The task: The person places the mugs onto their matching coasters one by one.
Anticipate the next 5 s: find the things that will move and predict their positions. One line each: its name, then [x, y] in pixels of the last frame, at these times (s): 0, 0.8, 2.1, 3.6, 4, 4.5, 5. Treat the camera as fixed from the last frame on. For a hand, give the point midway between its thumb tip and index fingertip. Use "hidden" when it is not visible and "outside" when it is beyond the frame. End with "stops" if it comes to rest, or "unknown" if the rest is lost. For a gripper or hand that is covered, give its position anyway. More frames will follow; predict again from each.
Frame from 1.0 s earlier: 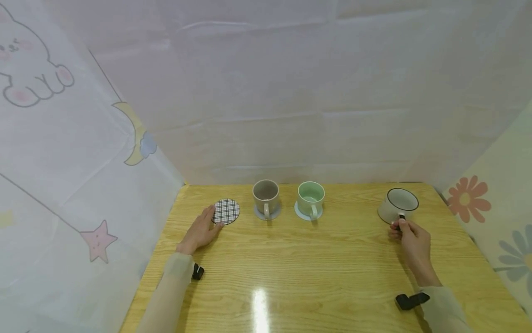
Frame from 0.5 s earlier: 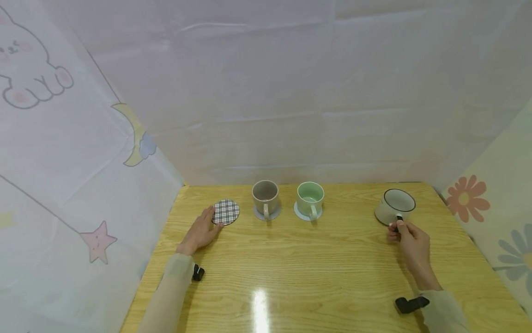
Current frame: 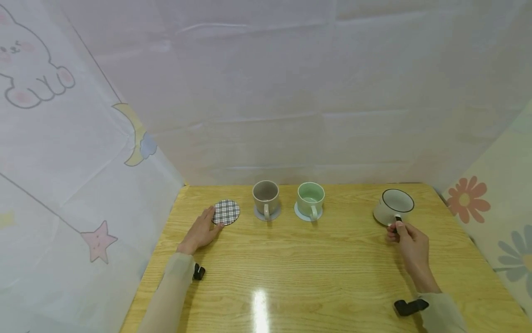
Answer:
white mug with black rim and handle: [393, 207] [390, 207] [379, 206] [357, 197] [351, 195] [344, 195] [336, 197]
right hand: [400, 224] [398, 226] [388, 227] [368, 220] [361, 220] [354, 221] [344, 224]

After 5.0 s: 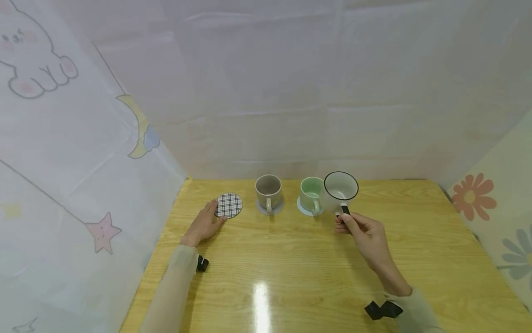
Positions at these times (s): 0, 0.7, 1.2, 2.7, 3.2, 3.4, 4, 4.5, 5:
white mug with black rim and handle: [339, 192] [331, 193] [324, 194] [304, 194] [297, 195] [294, 194] [285, 194] [281, 196] [275, 195]
right hand: [347, 219] [339, 222] [331, 223] [306, 225] [299, 226] [296, 225] [285, 226] [280, 227] [273, 226]

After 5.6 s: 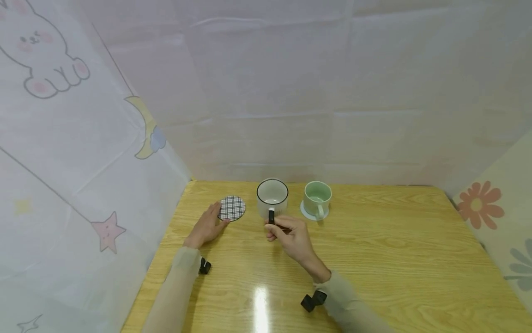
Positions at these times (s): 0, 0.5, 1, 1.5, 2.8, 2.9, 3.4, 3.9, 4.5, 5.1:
white mug with black rim and handle: [273, 199] [266, 197] [260, 195] [254, 194] [242, 189] [241, 189] [238, 190] [234, 192] [231, 196] [231, 196]
right hand: [270, 228] [264, 227] [259, 224] [254, 222] [240, 212] [239, 212] [235, 214] [233, 215] stops

